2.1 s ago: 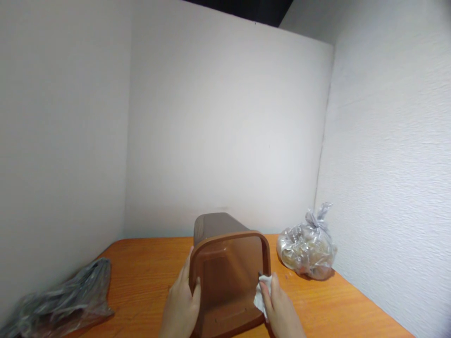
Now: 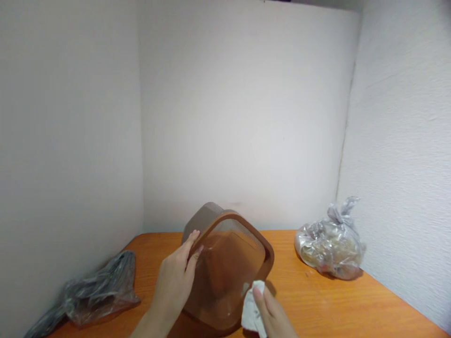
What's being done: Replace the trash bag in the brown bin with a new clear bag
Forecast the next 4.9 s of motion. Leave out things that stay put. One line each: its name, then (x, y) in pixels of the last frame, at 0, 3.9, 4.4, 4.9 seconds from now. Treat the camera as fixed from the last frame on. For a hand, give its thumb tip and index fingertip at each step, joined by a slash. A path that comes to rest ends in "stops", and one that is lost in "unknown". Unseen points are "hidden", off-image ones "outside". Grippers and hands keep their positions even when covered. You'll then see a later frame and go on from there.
brown plastic bin: (224, 268) (241, 225) stops
empty clear plastic bag: (97, 295) (146, 200) (173, 189) (200, 178)
right hand: (257, 287)/(250, 296) (252, 182)/(249, 183) (239, 175)/(240, 184) (236, 180)/(242, 183)

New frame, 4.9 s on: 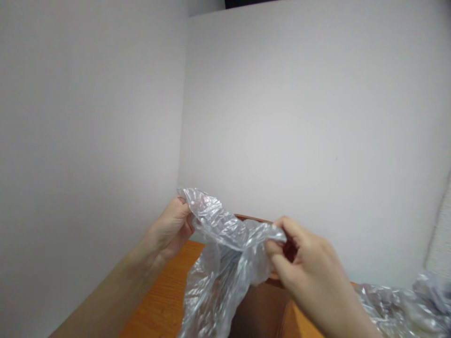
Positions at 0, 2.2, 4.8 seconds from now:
empty clear plastic bag: (222, 258) (253, 277) (254, 259)
right hand: (269, 241)/(276, 248) (322, 292)/(321, 285) (307, 273)/(299, 265)

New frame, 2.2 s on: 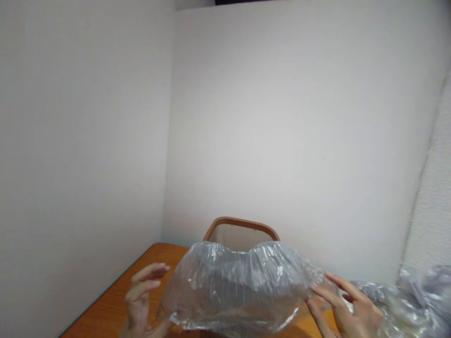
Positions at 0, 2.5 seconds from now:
empty clear plastic bag: (243, 286) (245, 266)
left hand: (172, 305)/(160, 286) (198, 250)/(205, 259)
right hand: (315, 298)/(313, 290) (299, 279)/(290, 270)

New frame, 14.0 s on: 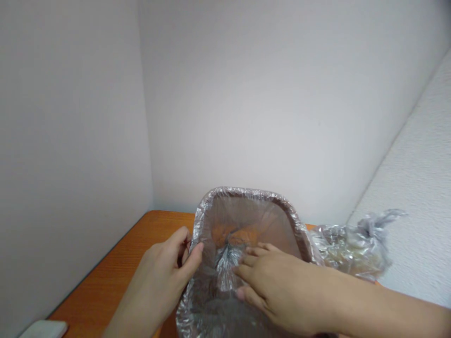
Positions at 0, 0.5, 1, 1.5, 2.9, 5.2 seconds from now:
brown plastic bin: (245, 270) (237, 245) stops
empty clear plastic bag: (241, 258) (242, 246) (243, 231) (246, 232) (237, 227) (236, 228)
left hand: (203, 245)/(190, 261) (210, 209)/(203, 217) (212, 199)/(203, 207) (189, 209)/(190, 228) (182, 219)/(187, 216) unknown
right hand: (240, 309)/(245, 304) (249, 235)/(240, 221) (318, 223)/(309, 215) (304, 249)/(289, 238) (297, 228)/(292, 223) (266, 202)/(263, 207)

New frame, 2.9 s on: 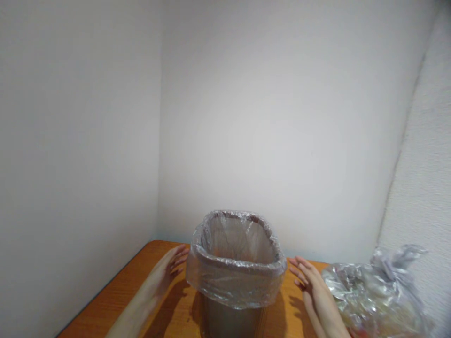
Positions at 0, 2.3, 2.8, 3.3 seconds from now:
right hand: (298, 264)/(294, 258) (266, 233)/(264, 239) (291, 246)/(282, 243) (282, 267)/(264, 257)

